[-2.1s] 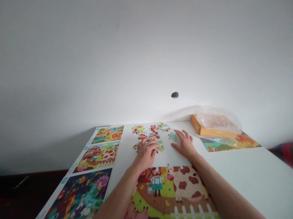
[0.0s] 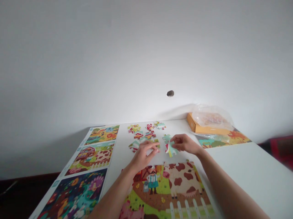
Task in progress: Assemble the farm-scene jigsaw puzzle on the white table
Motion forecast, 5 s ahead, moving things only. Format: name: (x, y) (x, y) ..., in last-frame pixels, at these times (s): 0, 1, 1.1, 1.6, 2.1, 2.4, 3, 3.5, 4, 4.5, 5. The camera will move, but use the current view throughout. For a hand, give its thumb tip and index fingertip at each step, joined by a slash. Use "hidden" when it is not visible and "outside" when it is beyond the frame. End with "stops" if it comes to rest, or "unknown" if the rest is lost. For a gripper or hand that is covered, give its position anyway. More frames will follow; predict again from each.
green puzzle piece with red tab: (171, 149) (187, 154) (186, 155) (185, 156) (172, 141) (168, 140) stops
mint puzzle piece with red roof stripe: (134, 145) (134, 145) (134, 145) (134, 145) (143, 141) (143, 143) (151, 143) (159, 145) (163, 146) (159, 148) (170, 134)
left hand: (157, 150)/(161, 145) (158, 152)/(161, 150) (158, 152)/(161, 151) (152, 147)/(157, 145) (137, 144)/(140, 137) (139, 146)/(138, 138) (147, 139)/(146, 139) (155, 145)/(154, 140) (160, 151)/(162, 149) (160, 151)/(157, 142) (139, 143)/(138, 137)
right hand: (172, 146)/(171, 144) (189, 155)/(188, 150) (189, 155)/(188, 150) (187, 166)/(185, 151) (172, 142)/(172, 138) (172, 143)/(170, 140) (169, 145)/(167, 144) (166, 145)/(164, 146) (165, 144)/(164, 145) (163, 150)/(161, 138) (176, 136)/(174, 136)

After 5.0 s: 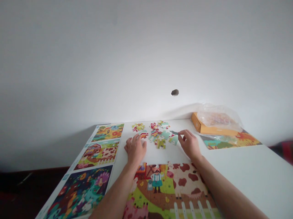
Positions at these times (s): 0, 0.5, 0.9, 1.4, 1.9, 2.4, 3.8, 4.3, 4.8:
mint puzzle piece with red roof stripe: (174, 133) (169, 138) (168, 138) (169, 139) (166, 145) (163, 148) (154, 142) (142, 135) (142, 140)
lime-green puzzle piece: (161, 144) (161, 144) (161, 144) (161, 144) (159, 144) hidden hidden (150, 143) (150, 143)
mint puzzle piece with white cloud: (166, 125) (166, 125) (166, 125) (166, 125) (166, 125) (166, 125) (170, 131) (171, 130) (173, 129)
left hand: (143, 142)/(142, 136) (144, 142)/(144, 141) (147, 140)/(140, 133) (147, 141)/(142, 132) (154, 147)/(157, 139) (159, 155)/(164, 146) (154, 147)/(155, 140) (143, 137)/(141, 132) (144, 141)/(142, 133)
right hand: (180, 136)/(178, 135) (175, 143)/(171, 143) (174, 143)/(171, 143) (174, 143)/(171, 144) (168, 152)/(163, 142) (168, 146)/(166, 136) (170, 135)/(171, 131) (166, 144)/(163, 136) (168, 142)/(164, 138)

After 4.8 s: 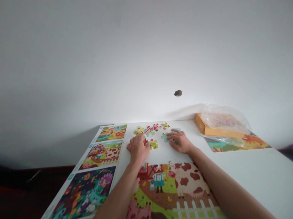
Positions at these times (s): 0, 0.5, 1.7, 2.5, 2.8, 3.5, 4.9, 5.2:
mint puzzle piece with red roof stripe: (145, 141) hidden hidden (133, 146) stops
striped barn-roof puzzle piece: (148, 130) (148, 131) (148, 134) (149, 141) (148, 140) (144, 138) stops
mint and lime puzzle piece: hidden hidden hidden hidden hidden (188, 145) (191, 154) (191, 153)
left hand: (147, 142)/(145, 133) (146, 143)/(148, 134) (155, 147)/(155, 139) (153, 147)/(153, 141) (154, 148)/(154, 143) (159, 145)/(162, 145) stops
right hand: (171, 143)/(167, 139) (171, 145)/(166, 141) (171, 145)/(167, 142) (171, 144)/(167, 142) (171, 143)/(167, 141) (188, 143)/(189, 147) (192, 147)/(193, 150) (191, 147)/(192, 149)

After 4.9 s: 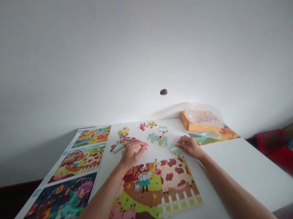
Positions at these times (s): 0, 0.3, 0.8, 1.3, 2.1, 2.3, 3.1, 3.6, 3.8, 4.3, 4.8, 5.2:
plain mint-green puzzle piece: (153, 137) (153, 137) (153, 137) (152, 137) (146, 145) (145, 145) (149, 147) stops
mint puzzle piece with red roof stripe: (118, 148) (118, 148) (118, 148) (118, 148) (118, 148) (118, 148) (118, 148) (122, 145) (124, 144) (128, 141) (131, 138) (130, 138)
striped barn-roof puzzle piece: (130, 139) (130, 139) (130, 139) (130, 139) (130, 139) (130, 139) (130, 139) (130, 139) (130, 139) (133, 137) (143, 136) (143, 136)
mint and lime puzzle piece: (177, 150) (176, 150) (174, 146) (169, 137) hidden hidden hidden hidden hidden hidden hidden hidden
red and white barn puzzle piece: (114, 147) (114, 147) (114, 147) (114, 147) (114, 147) (114, 147) (114, 147) (114, 147) (114, 145) (120, 142) (126, 140) (127, 141)
left hand: (146, 146)/(148, 146) (146, 146)/(148, 146) (144, 146)/(148, 146) (147, 152)/(153, 144) (145, 150)/(147, 138) (145, 149)/(144, 139) (143, 149)/(151, 147) (136, 144)/(136, 143) (131, 147)/(135, 140) (128, 144)/(131, 140) (124, 147)/(130, 137) (131, 143)/(129, 141)
right hand: (177, 144)/(178, 146) (176, 144)/(178, 146) (176, 142)/(175, 142) (167, 136)/(165, 132) (162, 145)/(159, 142) (162, 145)/(160, 143) (168, 142)/(164, 138) (165, 142)/(162, 141) (164, 142)/(162, 139) (166, 141)/(161, 140) stops

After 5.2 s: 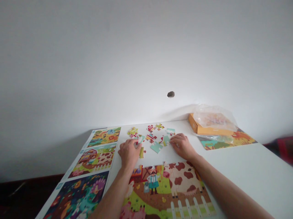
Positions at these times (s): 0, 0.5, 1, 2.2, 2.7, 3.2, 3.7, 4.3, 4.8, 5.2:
red and orange barn puzzle piece: hidden hidden hidden (142, 141) (161, 153) (169, 153) (179, 151) (175, 155) (174, 156) (174, 154)
red and white barn puzzle piece: (136, 142) (159, 145) (160, 147) hidden hidden hidden hidden hidden hidden hidden
left hand: (139, 144)/(138, 142) (156, 151)/(157, 141) (158, 151)/(162, 143) (141, 144)/(139, 136) (159, 152)/(158, 141) (161, 154)/(163, 146) (161, 155)/(165, 153) stops
right hand: (173, 143)/(170, 144) (166, 147)/(165, 140) (165, 153)/(165, 151) (171, 145)/(169, 141) (165, 152)/(163, 146) (172, 153)/(172, 149) (179, 149)/(181, 146) (177, 154)/(175, 150) (177, 157)/(175, 151) (176, 151)/(175, 148)

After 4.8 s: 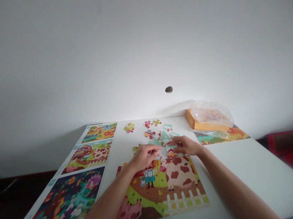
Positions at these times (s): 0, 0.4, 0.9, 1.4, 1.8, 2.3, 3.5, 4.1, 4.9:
red and orange barn puzzle piece: (171, 151) (170, 149) (167, 141) (165, 143) stops
yellow-green patterned puzzle piece: (130, 128) (130, 128) (130, 128) (130, 128) (130, 128) (131, 131) (134, 133) (144, 138) (145, 138)
left hand: (158, 152)/(162, 150) (158, 152)/(162, 150) (158, 153)/(163, 150) (149, 144)/(153, 144) (142, 141)/(143, 141) (138, 138)/(135, 131) (129, 133)/(130, 131) (144, 140)/(149, 138) (143, 140)/(146, 133)
right hand: (174, 152)/(172, 147) (173, 147)/(172, 144) (169, 137)/(170, 134) (170, 137)/(170, 131) (168, 140)/(167, 136) (168, 142)/(166, 137) (173, 135)/(171, 137) (169, 139)/(166, 138) (171, 136)/(169, 136)

